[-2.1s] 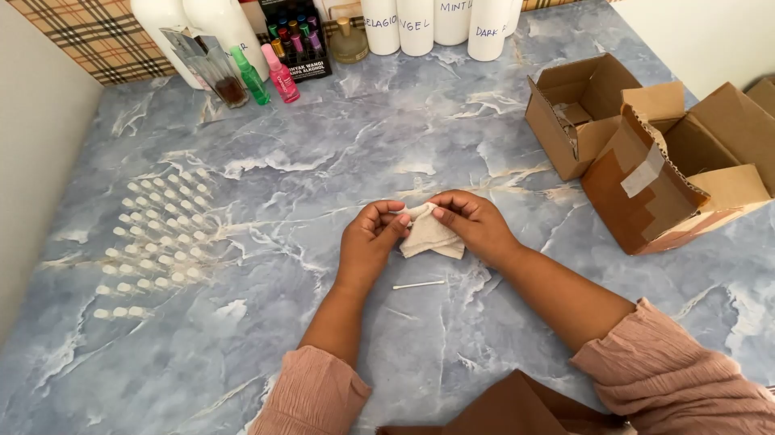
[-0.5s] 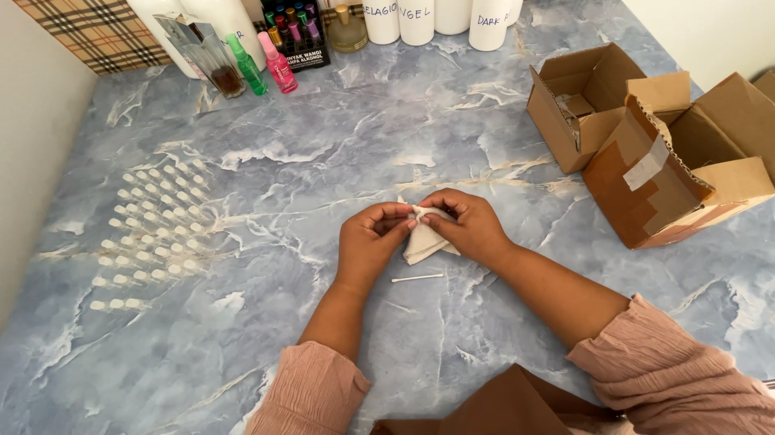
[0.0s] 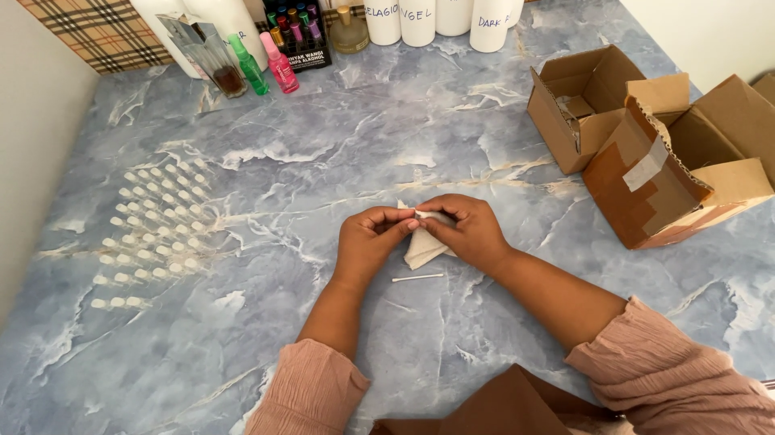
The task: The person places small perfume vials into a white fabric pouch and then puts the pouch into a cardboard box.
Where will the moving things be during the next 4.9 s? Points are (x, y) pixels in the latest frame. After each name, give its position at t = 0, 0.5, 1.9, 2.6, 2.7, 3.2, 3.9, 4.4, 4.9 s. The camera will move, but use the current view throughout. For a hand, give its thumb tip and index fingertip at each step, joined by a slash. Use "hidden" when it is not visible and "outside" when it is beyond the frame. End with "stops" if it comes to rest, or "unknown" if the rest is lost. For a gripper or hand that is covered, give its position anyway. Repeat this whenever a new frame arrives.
white fabric cloth: (425, 243) (423, 241) (399, 236) (404, 264) (403, 267) (398, 257) (397, 259) (398, 251) (423, 254)
white cotton swab: (418, 277) (418, 277) (418, 277) (418, 277) (418, 277) (394, 284) (391, 286) (403, 250) (415, 214)
small clear perfume vial: (414, 216) (412, 216) (388, 204) (384, 201) (387, 202) (389, 204) (392, 206) (388, 204) (396, 208)
left hand: (419, 223)/(413, 211) (418, 224)/(409, 210) (390, 206)/(380, 185) (386, 203)/(378, 185) (390, 205)/(383, 186) (393, 208)/(385, 188) (394, 208)/(388, 188) (390, 207)/(384, 188) (399, 213)/(394, 190)
right hand: (422, 220)/(421, 209) (421, 219)/(415, 209) (400, 280)/(406, 274) (416, 289)/(418, 279) (416, 303)/(419, 285) (406, 288)/(413, 279) (404, 293)/(408, 285) (407, 261)/(411, 260) (429, 225)/(417, 222)

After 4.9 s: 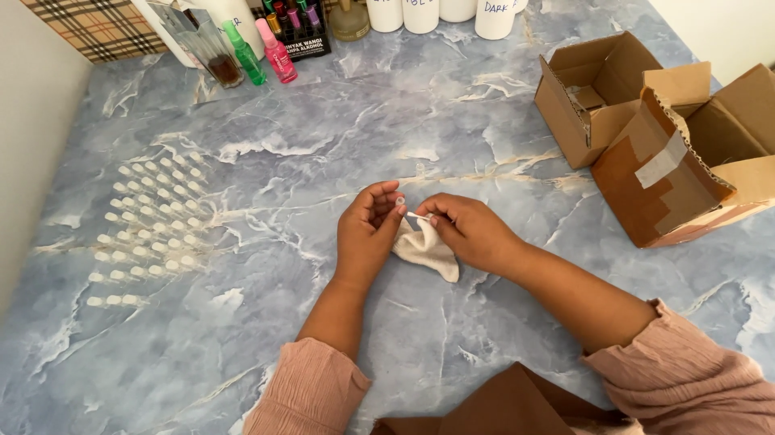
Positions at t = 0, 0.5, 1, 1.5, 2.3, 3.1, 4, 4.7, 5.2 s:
white fabric cloth: (426, 250) (430, 247) (431, 247) (433, 247) (432, 247) (416, 262) (420, 273) stops
white cotton swab: (419, 216) (419, 209) (420, 209) (419, 210) (421, 211) hidden (422, 239) stops
small clear perfume vial: (398, 203) (403, 209) (404, 210) (405, 212) (405, 213) (382, 195) (414, 187) (421, 165) (419, 170)
left hand: (402, 208)/(396, 184) (412, 213)/(409, 189) (412, 215)/(411, 193) (415, 218)/(417, 200) (416, 218)/(417, 200) (389, 200)/(385, 182) (416, 195)/(411, 166) (419, 183)/(419, 166) (420, 181)/(418, 167)
right hand: (433, 221)/(420, 217) (434, 210)/(426, 207) (437, 210)/(428, 207) (434, 210)/(427, 208) (437, 208)/(429, 207) (421, 243)/(418, 237) (420, 200)/(411, 181) (422, 155)/(423, 143) (423, 168)/(418, 163)

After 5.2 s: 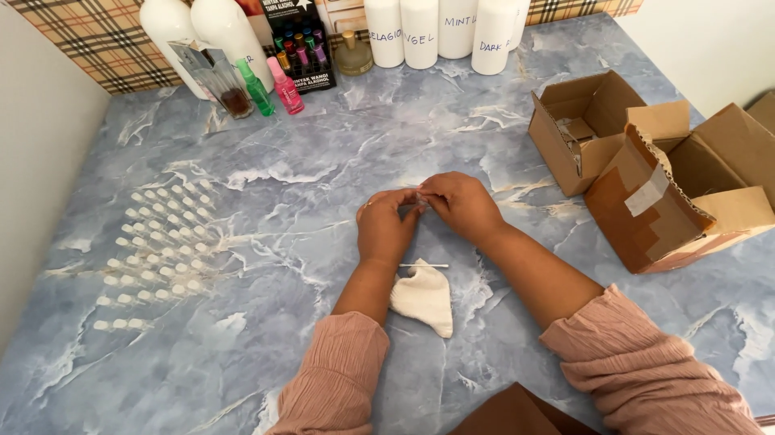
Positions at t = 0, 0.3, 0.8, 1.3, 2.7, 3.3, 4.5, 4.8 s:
left hand: (421, 209)/(419, 195) (421, 209)/(418, 196) (419, 201)/(415, 186) (419, 202)/(420, 187) (420, 205)/(415, 189) (423, 203)/(416, 188) (412, 196)/(418, 187) (431, 208)/(423, 192)
right hand: (424, 196)/(419, 191) (428, 199)/(421, 200) (420, 210)/(416, 175) (420, 206)/(421, 171) (414, 208)/(417, 171) stops

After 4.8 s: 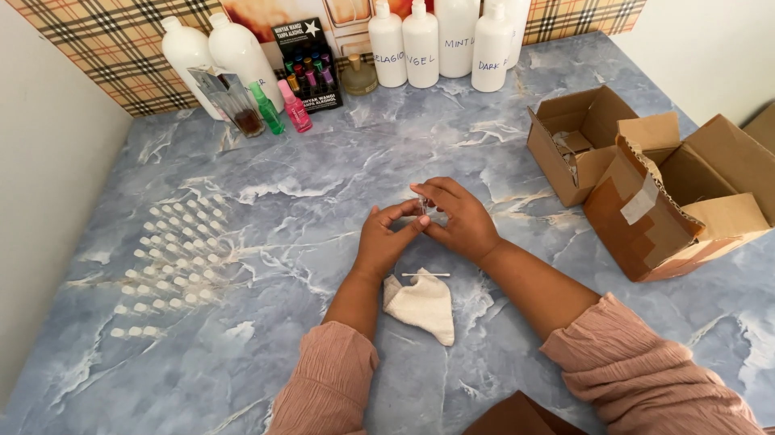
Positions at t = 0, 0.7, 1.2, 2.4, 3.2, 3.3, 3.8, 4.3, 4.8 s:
small clear perfume vial: (423, 207) (418, 203) (414, 205) (418, 199) (181, 314) (175, 327) stops
left hand: (431, 218)/(424, 203) (422, 209)/(420, 196) (411, 211)/(415, 184) (420, 209)/(410, 187) (187, 325)/(175, 313) (173, 344)/(167, 329) stops
right hand: (417, 217)/(413, 187) (411, 219)/(412, 187) (413, 218)/(411, 186) (423, 211)/(421, 187) (213, 323)/(184, 298) (207, 334)/(180, 310) (206, 339)/(181, 313) (201, 351)/(179, 312) (204, 347)/(183, 313)

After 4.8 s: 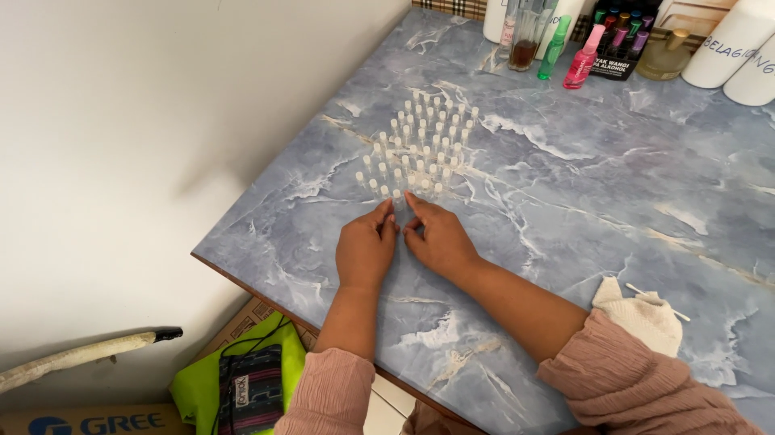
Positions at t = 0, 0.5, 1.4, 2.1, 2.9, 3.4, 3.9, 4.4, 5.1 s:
left hand: (390, 219)/(391, 202) (402, 222)/(407, 221) (702, 244)/(708, 231) (689, 253)/(701, 232) (691, 255)/(701, 232) (696, 247)/(701, 229) outside outside outside
right hand: (407, 232)/(406, 194) (411, 228)/(410, 216) (693, 251)/(700, 231) (690, 258)/(701, 236) (691, 259)/(701, 235) (700, 251)/(713, 234) outside outside outside

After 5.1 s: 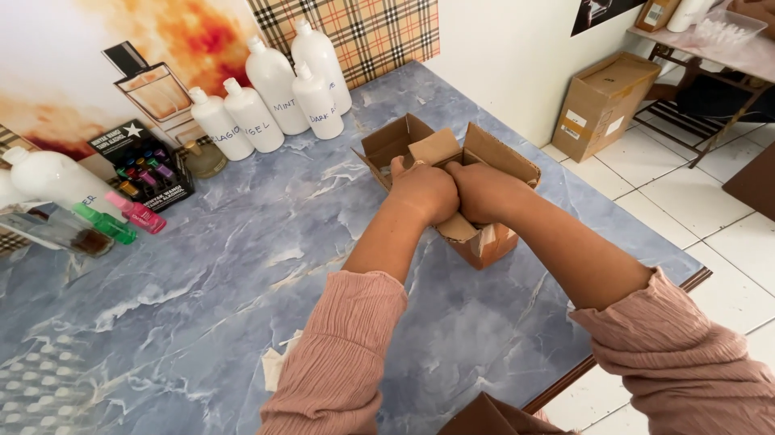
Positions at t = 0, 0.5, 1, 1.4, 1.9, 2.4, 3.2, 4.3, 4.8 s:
white fabric cloth: (276, 364) (276, 364) (276, 364) (276, 364) (276, 364) (276, 364) (283, 357) (271, 279) (281, 278)
small clear perfume vial: hidden hidden (424, 160) (315, 214) (293, 265) (293, 264) (266, 268) (275, 268) (283, 268)
left hand: (443, 198)/(442, 204) (451, 188)/(455, 186) (420, 172)/(428, 156) (314, 226)/(318, 214) (295, 277)/(292, 264) (284, 279)/(285, 261) (264, 271)/(267, 254) (277, 273)/(270, 256) (290, 276)/(278, 255)
right hand: (464, 204)/(454, 185) (465, 203)/(453, 167) (421, 168)/(425, 123) (315, 226)/(314, 189) (286, 269)/(293, 254) (293, 270)/(296, 255) (291, 354)/(295, 341) (286, 263)/(281, 267) (292, 267)/(290, 259)

